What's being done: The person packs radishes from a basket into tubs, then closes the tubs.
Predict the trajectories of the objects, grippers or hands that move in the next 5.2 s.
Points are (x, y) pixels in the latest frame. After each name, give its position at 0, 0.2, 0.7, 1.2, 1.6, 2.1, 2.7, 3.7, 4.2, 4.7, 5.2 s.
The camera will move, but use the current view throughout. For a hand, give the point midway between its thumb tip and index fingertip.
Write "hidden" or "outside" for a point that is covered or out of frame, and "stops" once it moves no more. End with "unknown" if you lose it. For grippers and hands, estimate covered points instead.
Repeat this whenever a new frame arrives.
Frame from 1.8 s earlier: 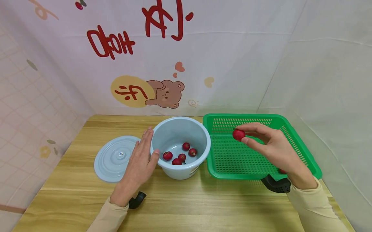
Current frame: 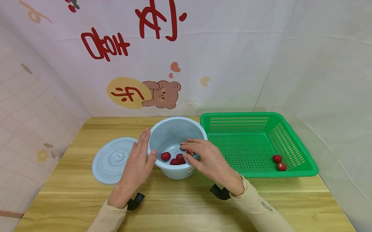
red radish: (277, 159) (277, 159) (277, 159) (277, 159) (277, 159) hidden hidden (273, 153) (272, 154) (269, 158) (266, 152)
right hand: (182, 153) (188, 153) (228, 152) (262, 148) (271, 147) (269, 148) (266, 152) (266, 153) (267, 155) (267, 160) (265, 153)

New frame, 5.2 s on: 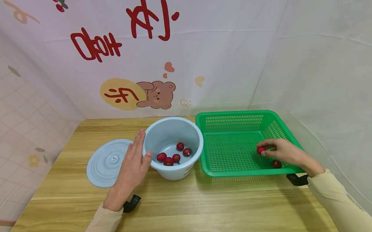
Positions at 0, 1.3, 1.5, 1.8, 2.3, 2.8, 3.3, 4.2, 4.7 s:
red radish: (261, 150) (240, 142) (233, 140) (222, 139) (205, 137) (190, 138) (181, 141) (176, 163) (176, 163)
right hand: (261, 151) (242, 143) (235, 142) (223, 140) (206, 138) (190, 140) (180, 143) (189, 149) (220, 149)

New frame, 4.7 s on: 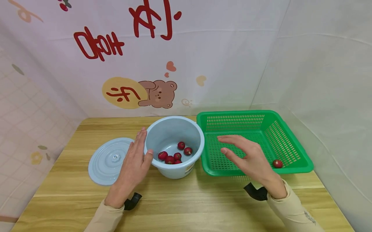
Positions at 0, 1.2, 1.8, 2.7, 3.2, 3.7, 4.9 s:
red radish: (277, 164) (277, 164) (277, 164) (277, 164) (269, 165) (265, 165) (262, 160)
right hand: (221, 148) (264, 149) (265, 154) (264, 154) (264, 163) (261, 165) (261, 162)

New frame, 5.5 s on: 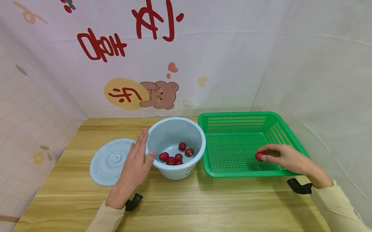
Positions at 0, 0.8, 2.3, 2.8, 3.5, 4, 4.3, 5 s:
red radish: (260, 157) (253, 151) (219, 142) (204, 139) (188, 141) (166, 152) stops
right hand: (262, 156) (256, 151) (223, 143) (208, 140) (189, 143) (188, 144) (190, 148) (168, 164)

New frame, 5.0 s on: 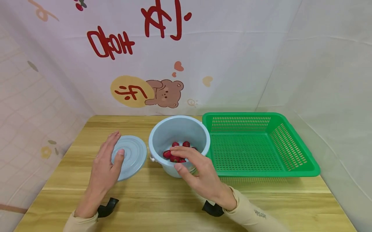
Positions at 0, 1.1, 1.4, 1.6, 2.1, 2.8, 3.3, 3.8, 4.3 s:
light blue round lid: (121, 157) (121, 157) (121, 157) (121, 157) (121, 157) (117, 158) (111, 162) (103, 160) (95, 160)
left hand: (121, 142) (89, 150) (91, 151) (92, 152) (96, 152) (96, 153) (85, 157) (75, 156) (67, 155)
right hand: (173, 161) (129, 178) (131, 170) (135, 165) (138, 160) (141, 156) (136, 159) (128, 157) (121, 158)

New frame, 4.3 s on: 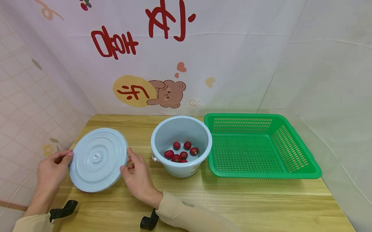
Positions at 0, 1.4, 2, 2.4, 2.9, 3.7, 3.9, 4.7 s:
light blue round lid: (98, 159) (110, 154) (127, 149) (139, 146) (153, 142) (172, 139) (176, 139) (183, 138)
left hand: (69, 154) (82, 147) (94, 143) (105, 142) (116, 140) (137, 137) (141, 138) (151, 137)
right hand: (123, 157) (134, 154) (155, 148) (169, 145) (184, 141) (203, 138) (207, 137) (213, 135)

